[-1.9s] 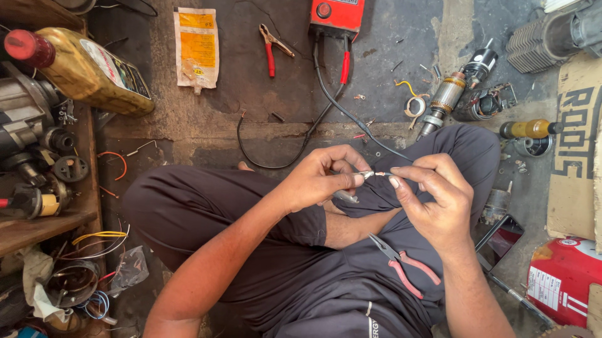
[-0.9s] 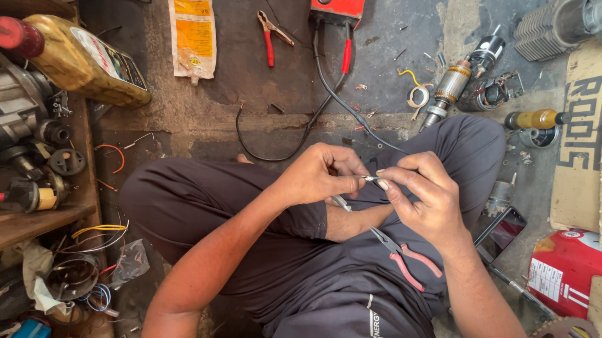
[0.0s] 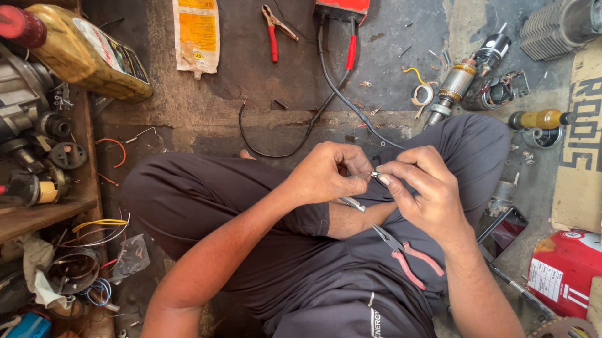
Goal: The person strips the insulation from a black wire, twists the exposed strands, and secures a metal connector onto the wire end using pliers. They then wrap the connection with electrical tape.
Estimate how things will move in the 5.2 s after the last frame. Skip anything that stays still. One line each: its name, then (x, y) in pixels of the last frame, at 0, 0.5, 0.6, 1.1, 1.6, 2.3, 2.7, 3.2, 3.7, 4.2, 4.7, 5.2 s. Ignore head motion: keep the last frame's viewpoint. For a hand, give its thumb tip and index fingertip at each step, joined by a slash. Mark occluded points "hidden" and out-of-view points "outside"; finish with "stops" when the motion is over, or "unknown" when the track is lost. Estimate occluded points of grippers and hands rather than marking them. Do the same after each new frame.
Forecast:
silver metal alligator clamp: (350, 200) (349, 200) (349, 200) (347, 203) (343, 202) (343, 194) (336, 187) (336, 192) (338, 194) (339, 195) (339, 192) (344, 201)
pink-handled needle-nose pliers: (401, 249) (401, 249) (401, 249) (401, 249) (401, 249) (402, 245) (416, 199) (396, 192) (395, 193) (392, 191) (390, 193) (397, 188)
left hand: (363, 186)/(367, 178) (362, 185)/(365, 177) (360, 186)/(364, 178) (362, 187)/(357, 185) (370, 182)/(364, 183) (363, 172)/(366, 173) (362, 164)/(365, 164) (360, 168)/(364, 168) (359, 171)/(361, 171) (360, 172)/(362, 170) (359, 170)/(355, 166) (363, 180)/(367, 175)
right hand: (384, 178)/(384, 166) (384, 178)/(381, 166) (384, 179)/(380, 167) (380, 181)/(380, 169) (417, 211)/(433, 204) (410, 279)/(411, 253) (423, 230)/(405, 209) (410, 217)/(388, 197) (406, 212)/(389, 194) (400, 212)/(386, 196) (379, 200)/(393, 182) (402, 211)/(413, 185)

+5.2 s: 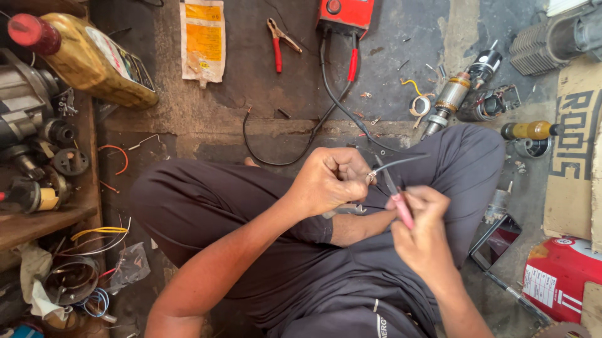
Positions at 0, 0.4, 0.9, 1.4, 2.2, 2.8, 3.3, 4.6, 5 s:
silver metal alligator clamp: (344, 208) (345, 210) (345, 211) (346, 210) (356, 207) (358, 203) (355, 201) (350, 208) (352, 202)
pink-handled needle-nose pliers: (396, 195) (402, 208) (399, 210) (392, 207) (384, 203) (393, 202) (390, 202) (378, 192) (372, 188)
black wire: (355, 121) (356, 123) (356, 122) (355, 123) (359, 127) (358, 127) (358, 125) (349, 130) (344, 132)
left hand: (363, 188)/(366, 183) (364, 188)/(368, 185) (365, 192)/(369, 188) (363, 190)/(363, 186) (363, 185)/(357, 180) (363, 176)/(361, 171) (362, 178)/(360, 176) (365, 189)/(356, 191) (359, 176)/(361, 179)
right hand: (400, 218)/(410, 192) (413, 234)/(397, 215) (403, 229)/(395, 219) (395, 224)/(388, 215) (366, 204)/(386, 208) (402, 234)/(387, 206) (395, 215)/(394, 214) (359, 216)/(360, 200) (360, 210)/(361, 206)

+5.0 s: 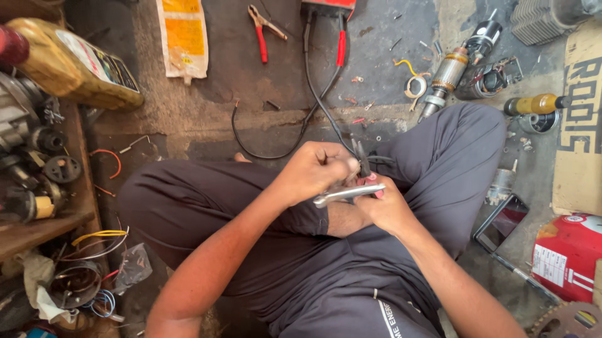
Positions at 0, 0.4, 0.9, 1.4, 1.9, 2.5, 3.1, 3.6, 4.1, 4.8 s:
silver metal alligator clamp: (344, 192) (385, 176) (382, 192) (358, 191) (352, 169) (354, 152) (361, 152) (354, 154) (357, 158) (377, 148)
pink-handled needle-nose pliers: (369, 176) (383, 170) (358, 182) (353, 186) (365, 161) (382, 162) stops
black wire: (332, 120) (367, 119) (345, 117) (338, 114) (345, 103) (353, 108) (356, 108) (354, 109) (355, 110) (338, 111)
left hand: (350, 165)/(354, 169) (347, 167)/(367, 145) (366, 212)/(369, 203) (372, 204)/(362, 209) (371, 173)/(371, 143) (351, 157)/(355, 140) (358, 158)/(358, 142) (356, 157)/(357, 144) (357, 158)/(355, 145) (350, 171)/(358, 135)
right hand: (357, 199)/(358, 194) (360, 191)/(357, 183) (342, 221)/(339, 218) (336, 225)/(337, 222) (359, 187)/(352, 179) (374, 194)/(365, 186) (369, 187)/(364, 181) (371, 187)/(365, 176) (352, 182)/(358, 162) (359, 189)/(365, 180)

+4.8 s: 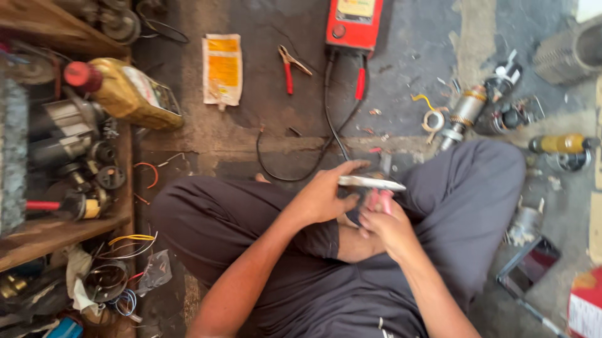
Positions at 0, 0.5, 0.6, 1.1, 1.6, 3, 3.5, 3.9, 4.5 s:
silver metal alligator clamp: (367, 182) (356, 235) (337, 263) stops
pink-handled needle-nose pliers: (382, 192) (392, 218) (396, 229) (420, 289) stops
red-handled alligator clamp: (289, 64) (289, 64) (289, 64) (289, 64) (289, 64) (379, 188) (375, 180) (378, 184) (388, 173)
black wire: (340, 146) (359, 139) stops
black wire with red sleeve: (309, 175) (306, 166) (309, 162) (334, 104) (369, 121) (426, 175) (452, 201) (428, 201) (453, 197)
left hand: (356, 200)/(366, 166) (264, 120)/(255, 116) (273, 111)/(264, 109) (330, 116)/(331, 113) (369, 148)/(376, 149) (390, 175)/(406, 164) (386, 165)/(395, 153) (388, 176)/(390, 165) (384, 180)/(399, 172)
right hand: (367, 217)/(373, 209) (397, 237)/(389, 229) (413, 254)/(404, 227) (410, 242)/(415, 214) (348, 193)/(354, 165) (434, 191)/(442, 177) (412, 205)/(426, 179) (392, 198)/(395, 186) (414, 194)/(420, 180)

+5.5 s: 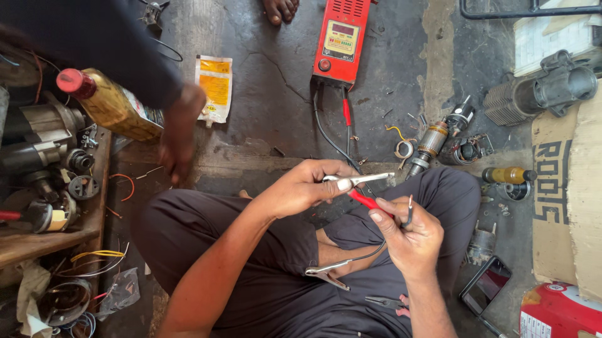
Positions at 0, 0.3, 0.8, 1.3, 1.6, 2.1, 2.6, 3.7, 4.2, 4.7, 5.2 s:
red-handled alligator clamp: (354, 187) (359, 188) (355, 182) (360, 179) (359, 192) (349, 194) (350, 208) (339, 212) (342, 213) (334, 208) (341, 207)
black wire with red sleeve: (409, 216) (395, 210) (395, 200) (417, 216) (375, 195) (393, 203) (407, 198) (399, 201) (397, 202) (379, 199) (381, 198)
left hand: (348, 187)/(359, 186) (365, 197)/(363, 193) (358, 179)/(359, 178) (359, 174)/(359, 175) (363, 185)/(363, 176) (361, 182)/(370, 182) (367, 199)/(373, 194) (365, 197)/(367, 186) (362, 210)/(354, 202) (364, 187)/(372, 177) (366, 197)/(373, 189)
right hand: (374, 212)/(380, 201) (369, 206)/(368, 197) (369, 199)/(367, 194) (386, 211)/(386, 194) (371, 220)/(374, 204) (414, 201)/(418, 192) (398, 200)/(398, 189) (388, 202)/(389, 193) (381, 202)/(382, 194) (389, 198)/(390, 189) (384, 200)/(385, 192)

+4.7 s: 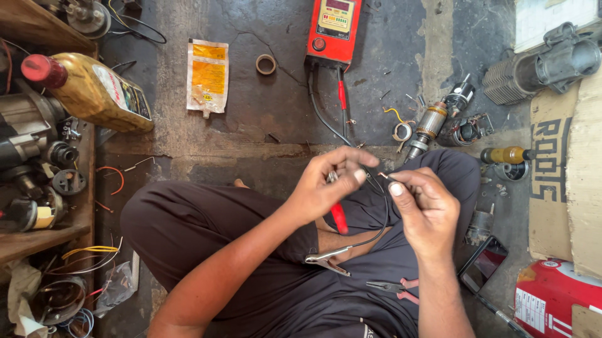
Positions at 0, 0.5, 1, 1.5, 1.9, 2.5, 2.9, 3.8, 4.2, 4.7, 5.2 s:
red-handled alligator clamp: (335, 201) (340, 199) (353, 204) (355, 205) (342, 202) (344, 202) (352, 203) (351, 208) (349, 211) (349, 213) (354, 211)
black wire with red sleeve: (381, 188) (383, 187) (383, 180) (376, 173) (374, 180) (381, 187) (384, 183) (405, 197) (401, 200) (381, 196) (379, 191)
left hand: (365, 176)/(373, 166) (368, 187)/(375, 178) (372, 186)/(372, 174) (371, 184)/(369, 175) (371, 188)/(371, 182) (364, 190)/(361, 191) (363, 194)/(367, 183) (364, 200)/(368, 190) (365, 203)/(365, 192) (359, 209)/(362, 192) (364, 200)/(364, 186)
right hand: (391, 186)/(392, 178) (386, 189)/(387, 180) (386, 185)/(388, 177) (380, 189)/(381, 182) (382, 192)/(379, 184) (395, 192)/(396, 182) (391, 191)/(392, 183) (390, 197)/(390, 187) (382, 201)/(382, 193) (380, 200)/(378, 192) (383, 196)/(379, 187)

